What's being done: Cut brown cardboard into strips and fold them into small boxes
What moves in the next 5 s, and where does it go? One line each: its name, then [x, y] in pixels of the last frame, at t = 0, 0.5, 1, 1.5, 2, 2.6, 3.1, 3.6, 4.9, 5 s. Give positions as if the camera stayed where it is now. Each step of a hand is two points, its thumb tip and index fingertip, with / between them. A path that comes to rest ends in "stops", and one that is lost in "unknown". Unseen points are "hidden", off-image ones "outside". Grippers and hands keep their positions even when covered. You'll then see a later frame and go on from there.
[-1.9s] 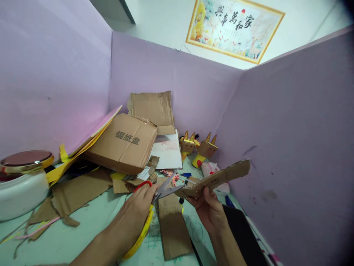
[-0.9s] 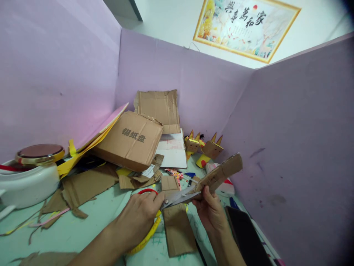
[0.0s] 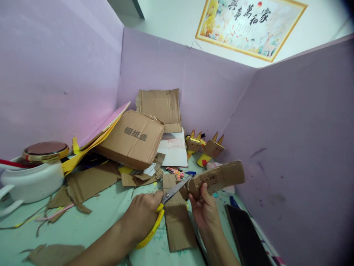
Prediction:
yellow and red scissors: [163, 202] [151, 186] [148, 184] [153, 181] [157, 191] [156, 188] [153, 185] hidden [152, 184] [152, 185]
printed cardboard strip: [212, 180] [209, 179] [205, 180] [196, 180] [193, 178] [185, 184] [185, 184] hidden hidden hidden
plain creased cardboard strip: [178, 214] [178, 214] [178, 214] [178, 214] [178, 214] [178, 214] [178, 214] [178, 214] [170, 210] [171, 211]
left hand: [156, 209]/[164, 209] [152, 185]/[154, 184] [153, 181]/[152, 181] [166, 179]/[159, 179] [170, 194]/[163, 185] [169, 190]/[162, 186] [166, 186]/[160, 183] unknown
right hand: [202, 182]/[205, 179] [203, 181]/[204, 178] [200, 181]/[203, 177] [194, 181]/[191, 179] [189, 184]/[183, 181] [188, 183]/[183, 181] [192, 183]/[185, 186] [188, 184]/[181, 195] [182, 188]/[182, 199] [181, 189]/[182, 197]

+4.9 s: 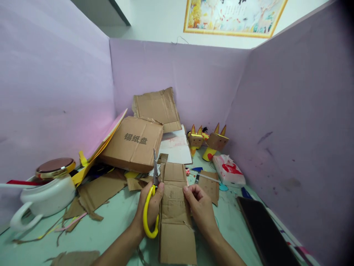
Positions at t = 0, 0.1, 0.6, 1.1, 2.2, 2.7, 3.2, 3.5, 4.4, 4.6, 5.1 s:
yellow and red scissors: [154, 186] [154, 187] [163, 192] [146, 180] [146, 179] [149, 180] [152, 183] [155, 185] [172, 200] [171, 200] [170, 203]
plain creased cardboard strip: [176, 209] [177, 211] [181, 208] [167, 190] [166, 187] [167, 184] [171, 187] [173, 189] [193, 207] [193, 204] [190, 204]
left hand: [165, 183]/[167, 181] [165, 183]/[167, 182] [179, 197]/[178, 185] [164, 182]/[159, 171] [163, 179]/[158, 174] [165, 182]/[165, 177] [168, 185]/[169, 178] [170, 188]/[168, 181] [191, 209]/[188, 195] [191, 216]/[188, 203] [184, 214]/[179, 212]
right hand: [185, 186]/[187, 197] [184, 187]/[187, 196] [185, 186]/[176, 189] [178, 196]/[183, 214] [174, 199]/[168, 201] [171, 198]/[168, 196] [176, 200]/[176, 203] [180, 198]/[190, 219] [200, 180]/[191, 176] [203, 178]/[195, 174] [203, 179]/[196, 172]

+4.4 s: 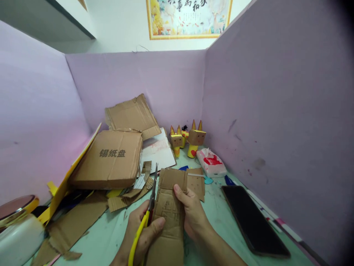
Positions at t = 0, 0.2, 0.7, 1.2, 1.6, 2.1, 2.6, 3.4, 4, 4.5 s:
yellow and red scissors: [148, 213] [148, 213] [149, 216] [134, 199] [129, 205] [130, 195] [139, 203] [130, 202] [137, 208] [119, 195]
printed cardboard strip: hidden hidden hidden hidden hidden hidden [149, 182] [152, 208] [156, 206] [163, 193]
plain creased cardboard strip: [169, 214] [168, 212] [164, 212] [153, 229] [142, 237] [162, 216] [156, 214] [158, 199] [159, 187] [159, 187]
left hand: [166, 217]/[167, 202] [166, 225]/[167, 211] [162, 224]/[159, 223] [150, 201]/[144, 197] [145, 203]/[138, 200] [144, 189]/[140, 190] [145, 198]/[146, 195] [140, 195]/[138, 193] [143, 198]/[143, 198] [135, 190]/[130, 190]
right hand: [175, 184]/[170, 180] [179, 181]/[174, 177] [179, 181]/[174, 175] [162, 198]/[158, 193] [155, 209]/[149, 202] [167, 192]/[164, 187] [165, 194]/[163, 184] [153, 216]/[148, 200] [157, 204]/[154, 202] [165, 193]/[163, 190]

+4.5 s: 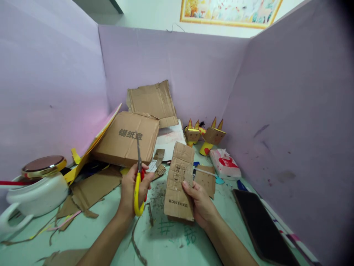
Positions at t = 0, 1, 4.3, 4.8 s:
yellow and red scissors: [139, 173] [130, 165] hidden hidden
printed cardboard strip: [180, 181] [177, 207] [220, 164] [220, 164]
left hand: [154, 172]/[148, 171] [146, 169]/[138, 162] unknown
right hand: [184, 181]/[179, 178] [192, 184]/[177, 184] [204, 173]/[206, 163] [202, 174]/[203, 165]

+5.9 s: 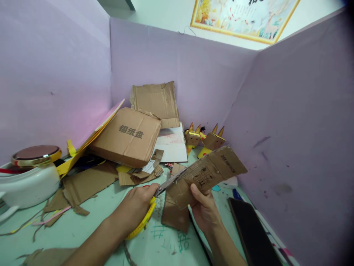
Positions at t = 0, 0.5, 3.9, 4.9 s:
yellow and red scissors: [155, 196] [159, 199] [159, 188] [161, 195]
printed cardboard strip: [205, 175] [199, 186] [220, 180] [200, 185]
left hand: [152, 199]/[164, 193] [156, 203]/[167, 188] [148, 193]/[162, 174] [155, 198]/[170, 185]
right hand: [195, 183]/[196, 171] [203, 179]/[206, 169] [224, 175]/[228, 170] [202, 180]/[205, 169]

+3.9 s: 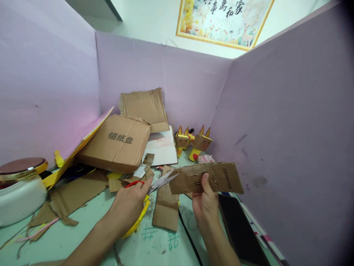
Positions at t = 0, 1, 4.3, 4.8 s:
yellow and red scissors: [148, 191] [150, 197] [159, 196] [161, 197]
printed cardboard strip: [205, 178] [186, 184] [177, 195] [176, 195]
left hand: [138, 197]/[152, 178] [143, 201]/[159, 188] [163, 197]/[162, 191] [161, 196]/[160, 195]
right hand: [206, 173]/[211, 169] [186, 179]/[191, 169] [188, 181]/[189, 172] [187, 181]/[187, 172]

